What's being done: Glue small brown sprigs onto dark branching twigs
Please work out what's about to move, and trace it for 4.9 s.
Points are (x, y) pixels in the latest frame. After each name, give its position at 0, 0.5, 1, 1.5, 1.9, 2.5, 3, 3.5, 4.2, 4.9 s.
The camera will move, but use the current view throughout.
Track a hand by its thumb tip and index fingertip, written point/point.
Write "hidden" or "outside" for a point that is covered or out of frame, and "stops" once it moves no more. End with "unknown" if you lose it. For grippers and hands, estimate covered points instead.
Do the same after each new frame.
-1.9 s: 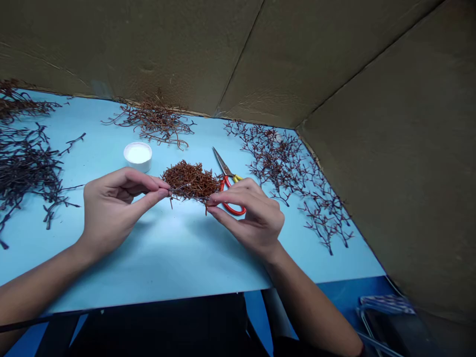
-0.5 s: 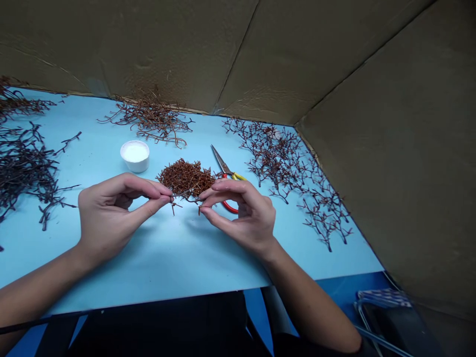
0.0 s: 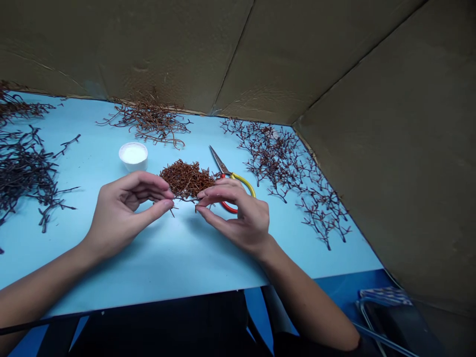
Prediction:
dark branching twig with sprigs: (185, 200) (185, 205) (184, 211) (185, 213) (184, 213) (184, 212) (184, 212) (185, 213) (144, 196) (171, 216)
small brown sprig: hidden hidden hidden hidden hidden hidden hidden hidden (208, 203) (186, 224)
left hand: (173, 201)/(168, 189) (177, 207)/(180, 202) (179, 211)/(182, 215) (181, 210)/(183, 217) (180, 211)/(183, 217) (180, 211)/(181, 216) (182, 212)/(180, 218) (184, 213)/(182, 217) (151, 193)/(147, 199) (178, 219)/(170, 217)
right hand: (199, 205)/(203, 194) (194, 212)/(192, 209) (191, 218)/(187, 217) (191, 219)/(189, 222) (189, 218)/(189, 221) (191, 217)/(190, 224) (191, 219)/(196, 232) (190, 221)/(195, 231) (213, 205)/(210, 210) (186, 224)/(188, 219)

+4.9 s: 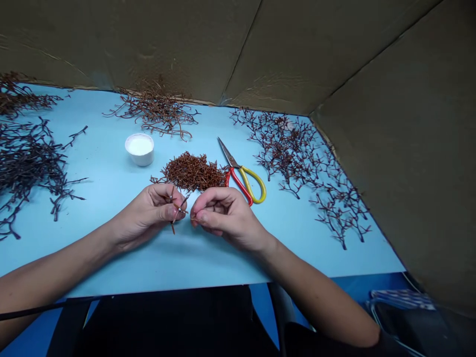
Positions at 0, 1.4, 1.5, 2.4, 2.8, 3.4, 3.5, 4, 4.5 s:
dark branching twig with sprigs: (178, 209) (181, 213) (182, 213) (175, 197) (188, 200) (333, 217) (327, 217) (322, 218) (314, 220)
small brown sprig: (193, 217) (190, 212) (191, 211) (184, 195) hidden hidden hidden hidden hidden
left hand: (185, 212)/(177, 210) (191, 215)/(184, 213) (192, 215)/(184, 213) (185, 197)/(176, 193) (189, 198)/(184, 193) (187, 202)/(188, 189) (189, 205)/(190, 191) (181, 192)/(183, 182) (139, 149)/(142, 144)
right hand: (193, 218)/(195, 212) (190, 215)/(193, 211) (190, 215)/(192, 210) (194, 198)/(191, 197) (170, 211)/(175, 216) (313, 224)/(311, 240) (307, 225)/(307, 238) (283, 209)/(276, 214) (235, 172)/(243, 201)

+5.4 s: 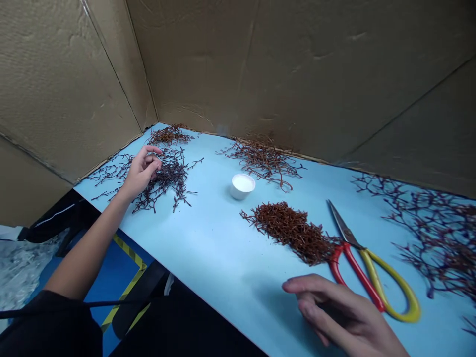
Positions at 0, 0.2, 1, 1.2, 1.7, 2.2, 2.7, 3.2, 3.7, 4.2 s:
left hand: (164, 163)/(162, 154) (166, 162)/(163, 157) (151, 155)/(151, 168) (136, 154)/(138, 180) (139, 155)/(141, 181) (145, 156)/(145, 179) (160, 160)/(156, 175) (162, 164)/(160, 174) (165, 171)/(161, 171) (155, 169)/(156, 178)
right hand: (294, 296)/(282, 291) (270, 319)/(262, 309) (259, 304)/(255, 317) (259, 302)/(256, 315) (282, 279)/(292, 310) (273, 275)/(263, 274) (270, 280)/(262, 283) (266, 282)/(260, 287) (267, 280)/(262, 287) (268, 278)/(262, 284)

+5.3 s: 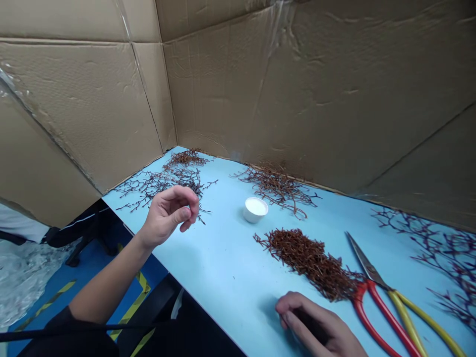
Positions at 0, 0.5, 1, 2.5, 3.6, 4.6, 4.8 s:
left hand: (192, 210)/(194, 204) (199, 214)/(202, 210) (205, 214)/(206, 216) (296, 277)/(295, 283) (303, 312)/(304, 318) (310, 314)/(309, 318) (314, 319)/(313, 322)

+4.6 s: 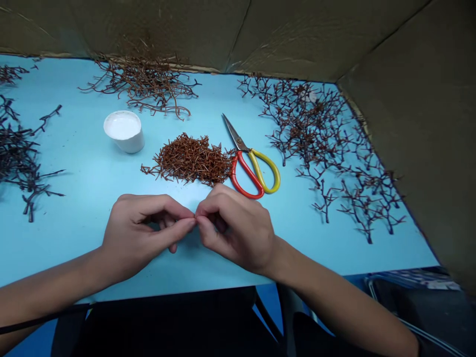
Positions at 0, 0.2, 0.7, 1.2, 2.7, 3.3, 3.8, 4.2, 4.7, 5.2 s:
dark branching twig: hidden hidden hidden hidden hidden hidden hidden (184, 199) (183, 215) (183, 215)
dark branching twig: hidden hidden hidden hidden hidden hidden hidden (159, 202) (148, 207) (153, 213)
left hand: (196, 220)/(194, 227) (199, 222)/(196, 229) (129, 194)/(124, 240) outside outside unknown
right hand: (198, 216)/(201, 225) (200, 215)/(206, 226) (185, 221)/(189, 238) (185, 213)/(171, 214) (190, 220)/(177, 227) (194, 220)/(180, 227) (185, 215)/(180, 189) (200, 196)/(192, 195) (202, 193)/(195, 191) (198, 198)/(191, 197)

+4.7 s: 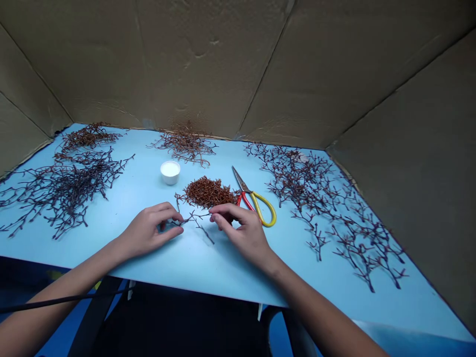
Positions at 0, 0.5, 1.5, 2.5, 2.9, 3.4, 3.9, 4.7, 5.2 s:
dark branching twig: (195, 216) (196, 216) (171, 167) (173, 168) (171, 164) (172, 167) (174, 166) (174, 163) (184, 164)
left hand: (181, 227)/(182, 224) (183, 225)/(185, 219) (161, 164)/(162, 167) (163, 166)/(166, 168) (158, 162)/(159, 165) (157, 165)/(160, 167) (158, 163)/(162, 165) (163, 160)/(165, 162) (168, 164)/(171, 169)
right hand: (215, 212)/(211, 212) (213, 214)/(208, 214) (183, 161)/(180, 164) (185, 167)/(182, 170) (186, 166)/(182, 168) (186, 170)/(183, 170) (187, 167)/(185, 167) (191, 162)/(187, 163) (199, 164)/(196, 164)

